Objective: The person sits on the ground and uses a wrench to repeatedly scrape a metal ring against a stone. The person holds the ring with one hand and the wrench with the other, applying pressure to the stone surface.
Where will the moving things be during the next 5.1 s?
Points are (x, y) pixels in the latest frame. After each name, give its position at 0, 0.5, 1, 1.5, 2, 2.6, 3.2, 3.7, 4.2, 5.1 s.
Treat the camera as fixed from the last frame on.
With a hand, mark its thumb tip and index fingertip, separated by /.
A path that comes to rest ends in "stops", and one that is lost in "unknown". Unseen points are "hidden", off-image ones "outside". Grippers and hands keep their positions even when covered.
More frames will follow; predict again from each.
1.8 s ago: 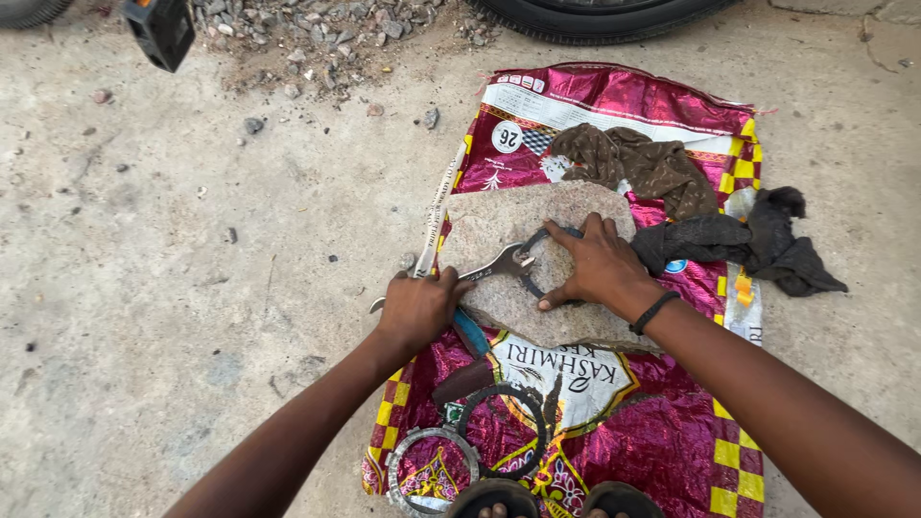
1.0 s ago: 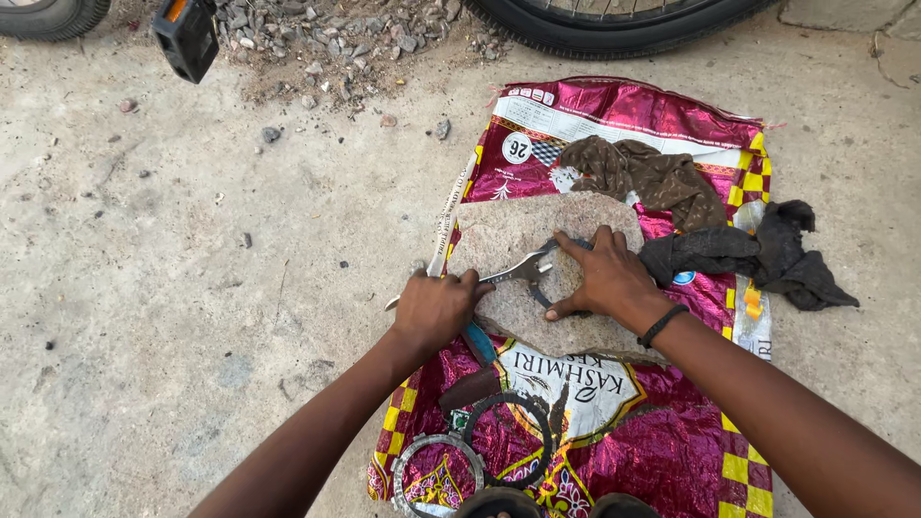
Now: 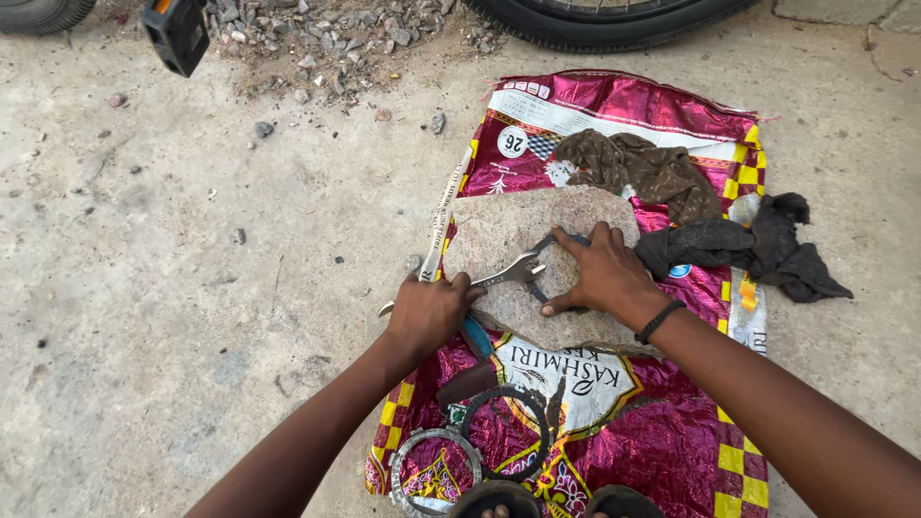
silver open-ended wrench: (465, 288) (464, 289) (464, 290) (471, 282) (462, 283) (479, 309) (475, 282) (469, 267) (471, 265) (466, 280)
left hand: (485, 291)/(458, 291) (485, 292)/(458, 293) (484, 295)/(456, 300) (492, 287)/(467, 298) (478, 277)/(453, 290) (486, 329)/(484, 327) (461, 310)/(461, 296) (464, 285)/(456, 280) (471, 276)/(456, 283) (477, 282)/(458, 283)
right hand: (546, 322)/(554, 230) (548, 322)/(556, 231) (545, 323)/(560, 231) (543, 321)/(563, 231) (539, 313)/(569, 224) (525, 308)/(572, 229) stops

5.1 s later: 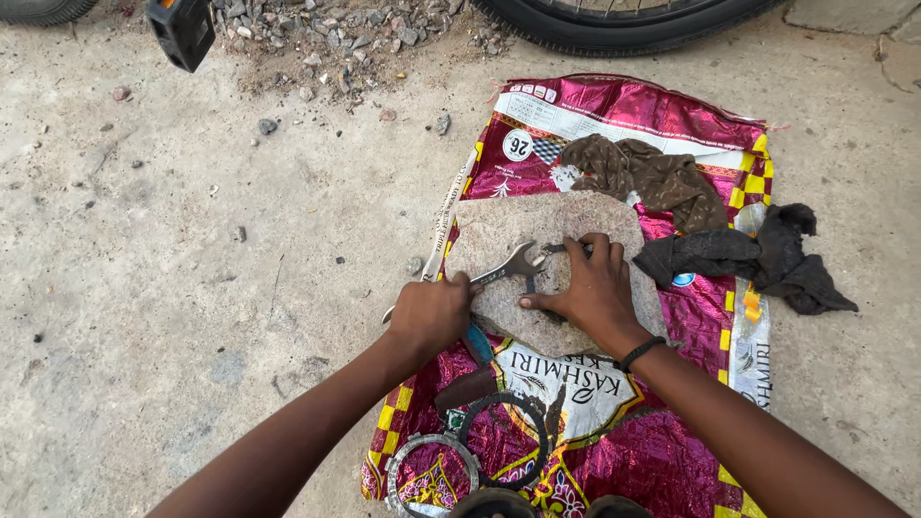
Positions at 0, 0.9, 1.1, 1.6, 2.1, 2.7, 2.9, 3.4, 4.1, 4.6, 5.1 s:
silver open-ended wrench: (466, 285) (464, 262) (471, 275) (468, 267) (464, 259) (462, 272) (472, 254) (456, 246) (470, 269) (477, 265) (465, 286)
left hand: (477, 287)/(458, 287) (475, 271)/(448, 272) (488, 283)/(464, 274) (484, 274)/(458, 271) (478, 259)/(456, 265) (483, 276)/(454, 276) (479, 263)/(457, 269) (466, 258)/(442, 262) (486, 278)/(458, 285) (485, 283)/(456, 282) (481, 292)/(451, 297)

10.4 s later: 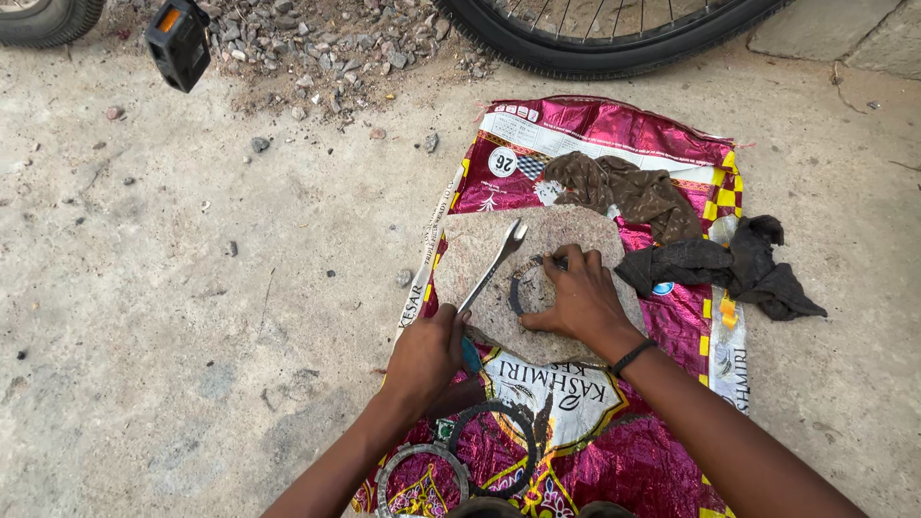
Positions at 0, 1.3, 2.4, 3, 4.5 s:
silver open-ended wrench: (466, 302) (458, 316) (458, 318) (456, 309) (443, 309)
left hand: (463, 321)/(453, 331) (448, 334)/(442, 334) (455, 334)/(444, 338) (455, 322)/(444, 331) (428, 327)/(426, 309)
right hand: (526, 326)/(549, 262) (527, 327)/(544, 265) (530, 327)/(543, 262) (533, 327)/(545, 262) (536, 321)/(529, 241)

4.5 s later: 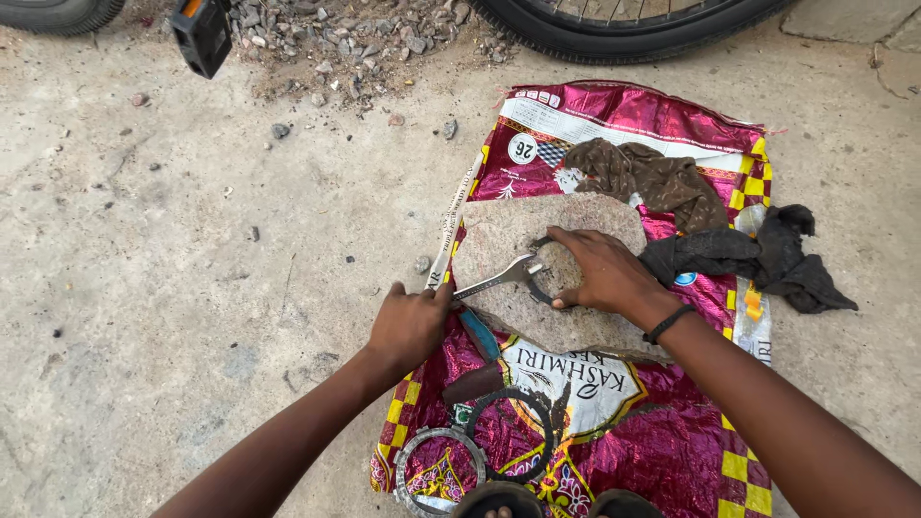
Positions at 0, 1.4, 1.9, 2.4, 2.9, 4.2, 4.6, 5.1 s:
left hand: (449, 310)/(447, 292) (455, 301)/(448, 300) (466, 301)/(459, 296) (461, 307)/(459, 303) (472, 304)/(455, 303) (461, 311)/(461, 305) (450, 315)/(454, 301) (454, 314)/(457, 300)

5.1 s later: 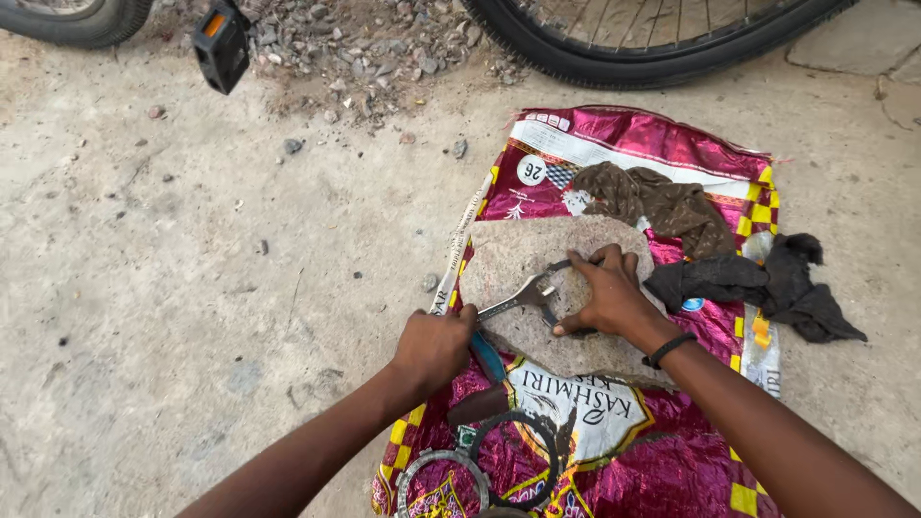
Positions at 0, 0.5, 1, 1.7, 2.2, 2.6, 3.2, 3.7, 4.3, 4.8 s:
left hand: (457, 339)/(461, 324) (456, 337)/(461, 320) (471, 327)/(466, 316) (469, 319)/(459, 315) (463, 326)/(462, 319) (476, 321)/(468, 315) (481, 329)/(479, 317) (474, 318)/(467, 313) (471, 327)/(470, 321) (478, 338)/(475, 333)

